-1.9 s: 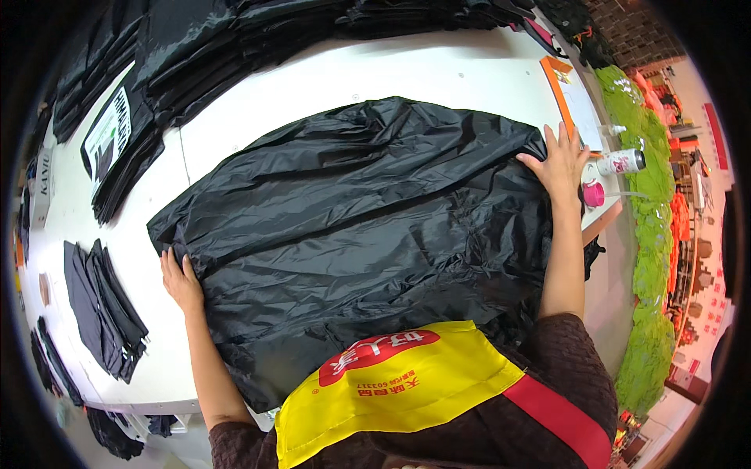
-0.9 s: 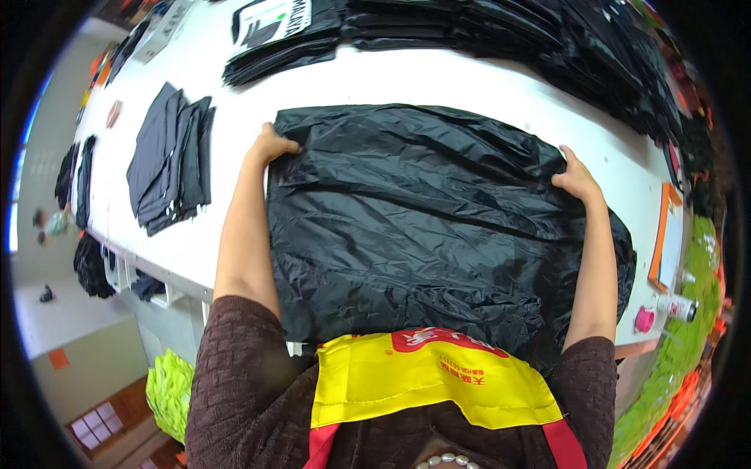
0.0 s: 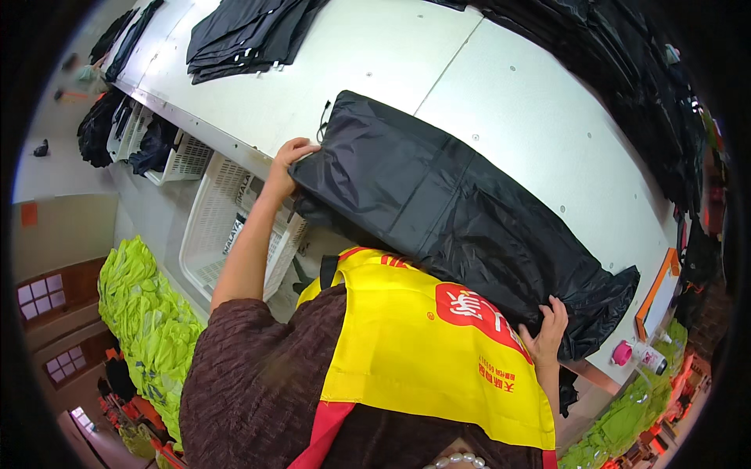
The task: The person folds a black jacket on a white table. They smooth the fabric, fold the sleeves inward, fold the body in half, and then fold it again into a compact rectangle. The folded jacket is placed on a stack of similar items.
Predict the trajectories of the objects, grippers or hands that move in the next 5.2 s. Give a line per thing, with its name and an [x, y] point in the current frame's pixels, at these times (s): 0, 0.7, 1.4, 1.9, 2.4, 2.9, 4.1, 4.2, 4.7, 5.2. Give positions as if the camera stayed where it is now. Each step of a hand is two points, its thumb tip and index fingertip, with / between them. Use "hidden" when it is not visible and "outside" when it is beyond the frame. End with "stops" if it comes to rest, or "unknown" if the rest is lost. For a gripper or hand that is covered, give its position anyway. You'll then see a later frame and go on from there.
black jacket: [452, 211] [497, 185] [541, 226] [498, 189] [543, 167] [573, 185] [566, 198] [606, 227] [591, 229] [591, 229]
folded black pants: hidden hidden hidden hidden hidden hidden [645, 171] [569, 197] [496, 218] [475, 225]
left hand: [311, 166]/[317, 147] [341, 124]/[339, 123] [332, 158]/[328, 142] [340, 151]/[334, 147] [403, 146]/[410, 127] [486, 188]/[480, 175] [486, 186]/[478, 171] [486, 189]/[480, 174] [484, 187]/[487, 191] [444, 187]/[474, 195]
right hand: [529, 326]/[544, 307] [558, 246]/[562, 228] [535, 248]/[550, 226] [483, 192]/[496, 161] [417, 201]/[417, 170] [561, 179]/[557, 168] [632, 217]/[644, 207] [530, 233]/[548, 217] [563, 192]/[564, 188] [551, 223]/[531, 221]

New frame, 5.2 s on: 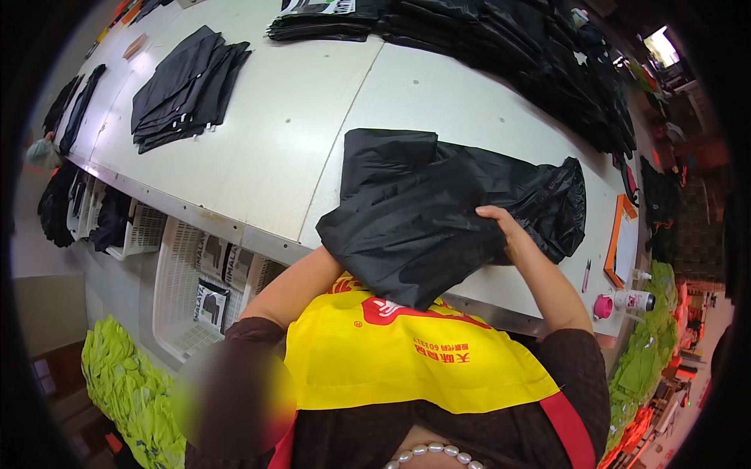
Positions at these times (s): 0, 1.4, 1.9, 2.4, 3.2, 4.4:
black jacket: [493, 185] [523, 208] [515, 191] [427, 187] [407, 180] [411, 184]
folded black pants: [411, 232] [440, 189] [433, 193] hidden hidden hidden
left hand: [374, 206]/[403, 206] [433, 225]/[438, 183] [439, 218]/[442, 179] [424, 260]/[436, 237] [436, 256]/[442, 221] [390, 224]/[401, 215]
right hand: [480, 208]/[462, 213] [582, 210]/[579, 215] [551, 126]/[558, 113] [360, 213]/[358, 190] [478, 237]/[478, 231] [443, 192]/[454, 179]

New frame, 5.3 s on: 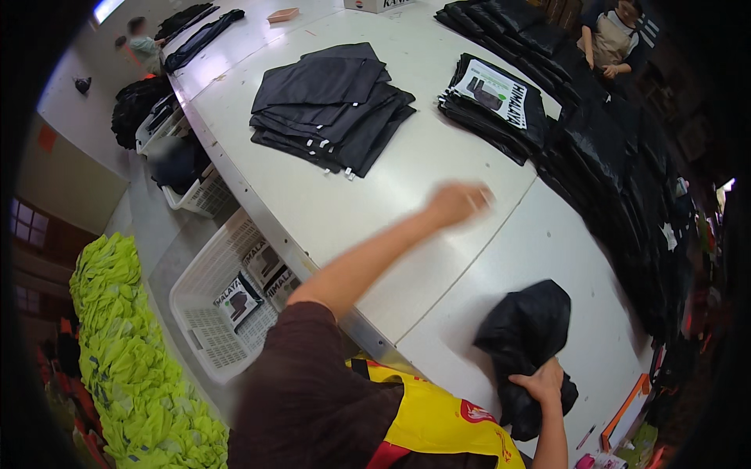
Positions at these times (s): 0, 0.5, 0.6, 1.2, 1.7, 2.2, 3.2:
black jacket: [528, 346] [560, 362] [561, 364] [560, 370] [548, 387] [487, 375] [533, 354]
dark gray zip pouch: [317, 84] [318, 87] [316, 87] [473, 288] [475, 292] [493, 292] [558, 282]
left hand: [482, 214]/[481, 204] [355, 103]/[356, 102] [360, 104]/[360, 105] [457, 359]/[464, 346] [466, 324]/[468, 318] [472, 318]/[471, 314] [507, 319]/[494, 322]
right hand: [515, 379]/[544, 350] [557, 373]/[569, 356] [558, 373]/[568, 358] [559, 377]/[564, 363] [543, 403]/[550, 378] [497, 409]/[513, 382] [527, 367]/[544, 351]

